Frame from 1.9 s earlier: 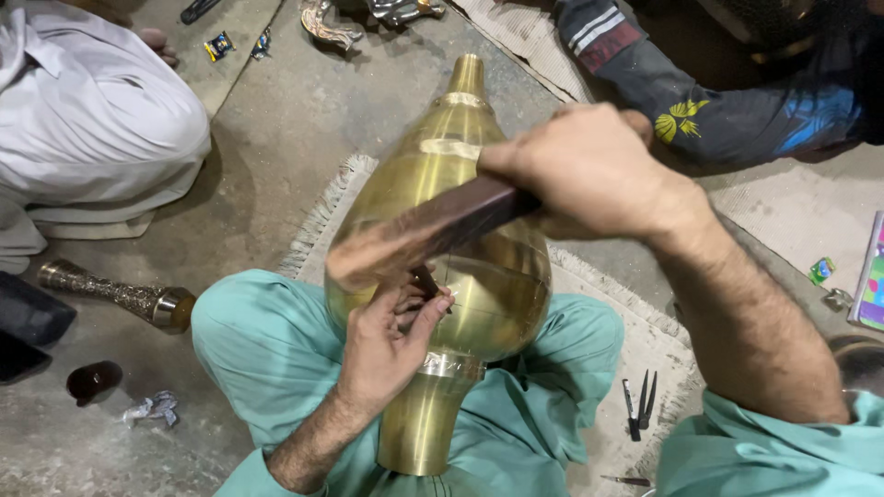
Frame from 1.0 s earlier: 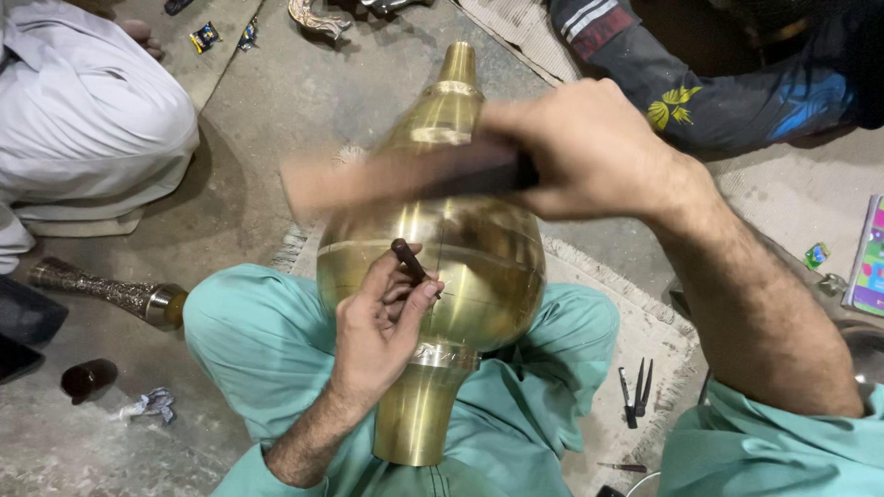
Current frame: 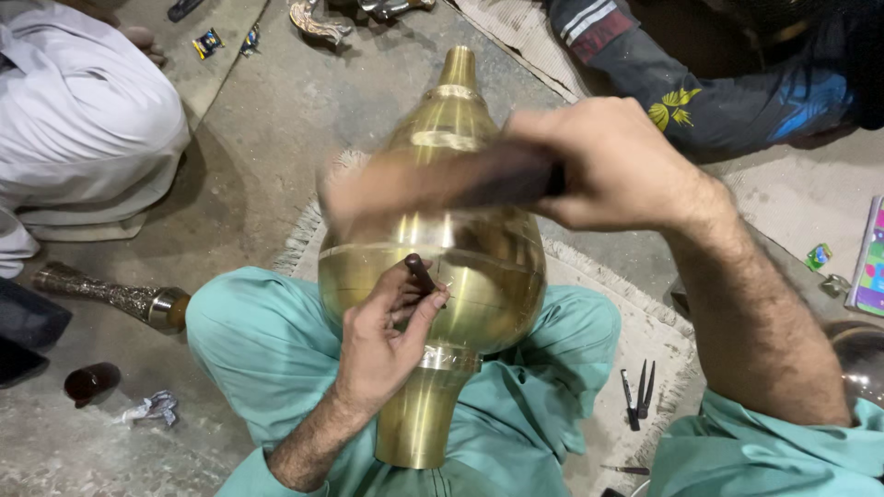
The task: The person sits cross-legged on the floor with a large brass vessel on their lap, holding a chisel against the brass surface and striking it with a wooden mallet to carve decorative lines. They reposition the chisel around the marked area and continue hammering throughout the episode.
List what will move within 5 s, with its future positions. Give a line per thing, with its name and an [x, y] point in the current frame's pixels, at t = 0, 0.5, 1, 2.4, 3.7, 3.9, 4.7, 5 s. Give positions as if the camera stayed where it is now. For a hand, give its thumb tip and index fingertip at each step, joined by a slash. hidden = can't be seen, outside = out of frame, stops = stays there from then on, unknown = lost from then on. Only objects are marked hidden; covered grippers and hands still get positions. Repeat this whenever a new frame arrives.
wooden mallet stick: [483, 175] [494, 178] [522, 209] [578, 337] [562, 366] [558, 370] [561, 243] [538, 247]
small dark metal chisel: [425, 279] [432, 279] [438, 275] [491, 320] [481, 334] [483, 347] [424, 277] [425, 291]
left hand: [435, 297]/[424, 263] [440, 302]/[427, 265] [444, 301]/[436, 261] [460, 329]/[507, 318] [451, 326]/[503, 334] [458, 333]/[496, 350] [424, 305]/[429, 262] [429, 309]/[437, 278]
right hand: [517, 203]/[504, 157] [541, 209]/[524, 161] [560, 222]/[553, 190] [564, 336]/[591, 327] [545, 347]/[570, 344] [544, 351]/[568, 349] [582, 262]/[591, 236] [575, 251]/[574, 226]

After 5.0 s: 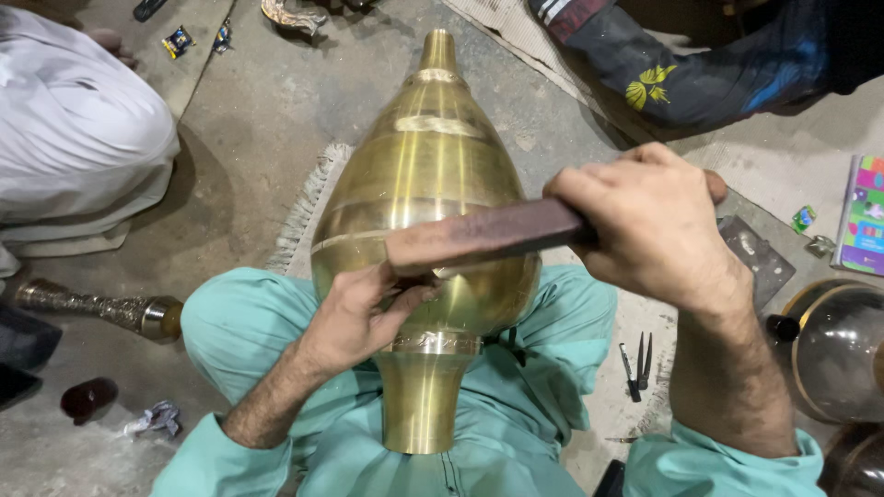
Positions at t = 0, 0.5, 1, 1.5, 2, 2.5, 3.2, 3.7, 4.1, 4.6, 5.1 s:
wooden mallet stick: [532, 226] [560, 137] [566, 145] [540, 178] [495, 213] [495, 173] [442, 129] [464, 124] [519, 158] [527, 174] [492, 155]
small dark metal chisel: [421, 279] [424, 264] [433, 266] [425, 268] [405, 287] [397, 226] [390, 237] [410, 225] [426, 221] [419, 219] [417, 225]
left hand: [427, 297]/[432, 265] [425, 292]/[424, 246] [431, 295]/[431, 250] [426, 297]/[419, 254] [419, 302]/[414, 281] [414, 246]/[392, 207] [409, 257]/[387, 222] [418, 252]/[408, 204] [425, 248]/[422, 195] [422, 248]/[422, 196] [422, 253]/[414, 208]
right hand: [568, 227]/[566, 202] [546, 205]/[560, 146] [554, 199]/[583, 164] [555, 219]/[550, 165] [533, 194]/[521, 179] [531, 184]/[514, 150] [479, 123]/[465, 98] [505, 134]/[501, 108] [547, 177]/[547, 146] [549, 206]/[554, 177] [534, 173]/[532, 140]

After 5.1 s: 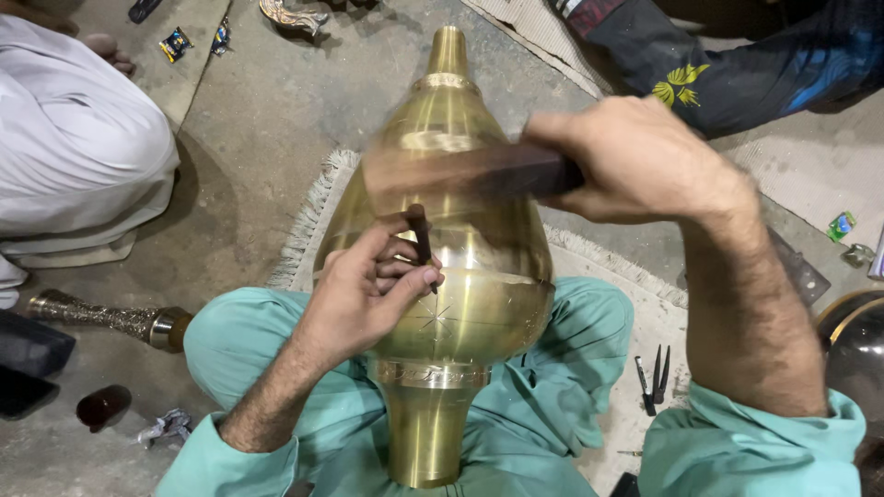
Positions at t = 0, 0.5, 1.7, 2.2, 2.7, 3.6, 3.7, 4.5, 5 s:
wooden mallet stick: [504, 171] [553, 140] [675, 340] [672, 287] [624, 257] [664, 268] [612, 270] [526, 187] [567, 299]
small dark metal chisel: [424, 246] [443, 241] [499, 308] [490, 285] [478, 270] [481, 281] [477, 277] [420, 247] [482, 302]
left hand: [429, 276]/[422, 227] [436, 270]/[444, 216] [462, 316]/[517, 303] [460, 301]/[509, 276] [451, 295]/[490, 256] [450, 300]/[491, 274] [450, 299]/[490, 270] [413, 278]/[424, 231] [454, 319]/[506, 296]
right hand: [549, 192]/[548, 156] [557, 198]/[560, 161] [596, 324]/[625, 316] [586, 303]/[604, 295] [577, 287]/[601, 284] [597, 295]/[604, 267] [608, 300]/[599, 264] [575, 212]/[570, 186] [572, 330]/[593, 305]

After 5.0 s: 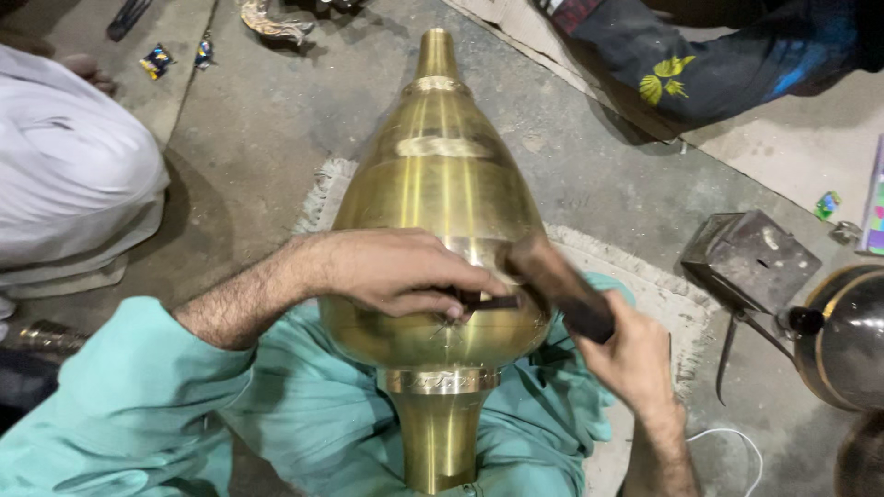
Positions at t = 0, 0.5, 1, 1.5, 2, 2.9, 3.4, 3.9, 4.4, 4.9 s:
wooden mallet stick: [569, 294] [709, 334] [682, 277] [618, 237] [540, 212] [559, 226] [529, 180] [413, 161] [605, 268] [682, 336]
small dark metal chisel: [489, 304] [491, 321] [484, 288] [468, 274] [437, 258] [451, 274] [419, 263] [387, 280] [473, 282] [483, 323]
left hand: [462, 323]/[512, 296] [457, 328]/[507, 313] [450, 310]/[494, 281] [448, 300]/[481, 264] [431, 293]/[442, 250] [437, 304]/[460, 266] [415, 295]/[418, 249] [400, 304]/[385, 273] [451, 310]/[479, 269] [452, 339]/[501, 316]
right hand: [576, 324]/[595, 299] [599, 322]/[622, 317] [594, 290]/[612, 274] [586, 268]/[598, 248] [574, 228]/[566, 195] [599, 241]/[584, 202] [550, 199]/[554, 169] [482, 171]/[463, 138] [560, 315]/[572, 291] [584, 332]/[606, 318]

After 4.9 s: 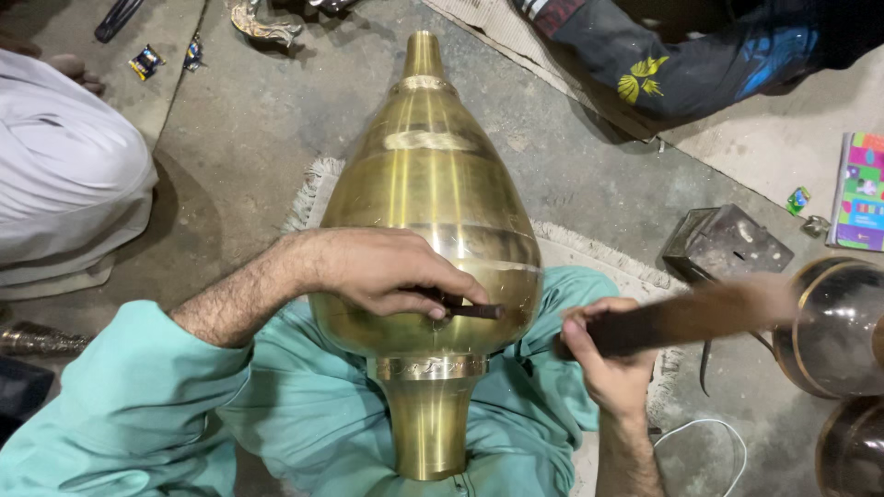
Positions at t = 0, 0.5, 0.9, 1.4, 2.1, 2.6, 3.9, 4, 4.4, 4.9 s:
wooden mallet stick: [663, 322] [661, 335] [603, 332] [678, 314] [557, 231] [500, 196] [499, 198] [468, 161] [379, 201] [548, 223]
small dark metal chisel: [471, 311] [472, 314] [474, 316] [470, 305] [442, 270] [410, 261] [421, 272] [410, 276] [389, 289] [451, 268]
left hand: [441, 327]/[488, 303] [442, 325]/[490, 309] [440, 326]/[493, 312] [434, 320]/[479, 296] [424, 303]/[448, 256] [410, 292]/[405, 251] [420, 300]/[409, 261] [411, 301]/[411, 265] [402, 313]/[390, 292] [434, 304]/[445, 256]
right hand: [570, 321]/[591, 308] [567, 324]/[589, 308] [558, 325]/[576, 309] [569, 304]/[592, 294] [588, 257]/[583, 225] [542, 200]/[535, 172] [546, 193]/[533, 165] [524, 186]/[514, 152] [429, 181]/[418, 159] [530, 259]/[537, 217]

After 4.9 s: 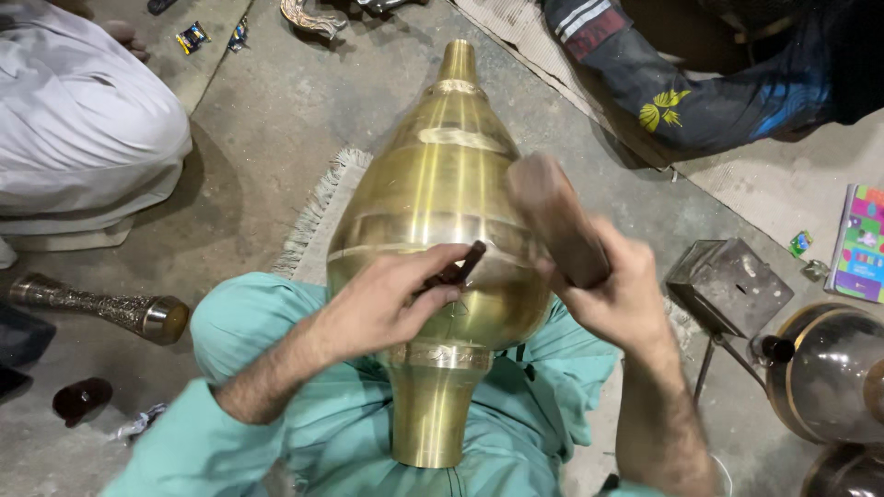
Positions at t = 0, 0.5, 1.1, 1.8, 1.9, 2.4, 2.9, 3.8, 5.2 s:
wooden mallet stick: [566, 232] [570, 306] [566, 318] [549, 251] [603, 209] [487, 191] [443, 242] [460, 252] [656, 296]
small dark metal chisel: [468, 265] [464, 296] [482, 309] [456, 279] [452, 272] [419, 281] [409, 295] [426, 301] [475, 297]
left hand: [448, 298]/[463, 254] [454, 312]/[492, 284] [452, 322]/[495, 301] [446, 304]/[461, 269] [437, 302]/[450, 259] [421, 309]/[411, 284] [420, 311]/[407, 300] [426, 317]/[418, 294] [447, 318]/[478, 286]
right hand: [545, 265]/[557, 225] [591, 318]/[604, 291] [572, 339]/[585, 317] [582, 269]/[579, 240] [578, 258]/[581, 221] [543, 234]/[537, 198] [460, 222]/[454, 197] [487, 228]/[485, 208] [619, 310]/[609, 273]

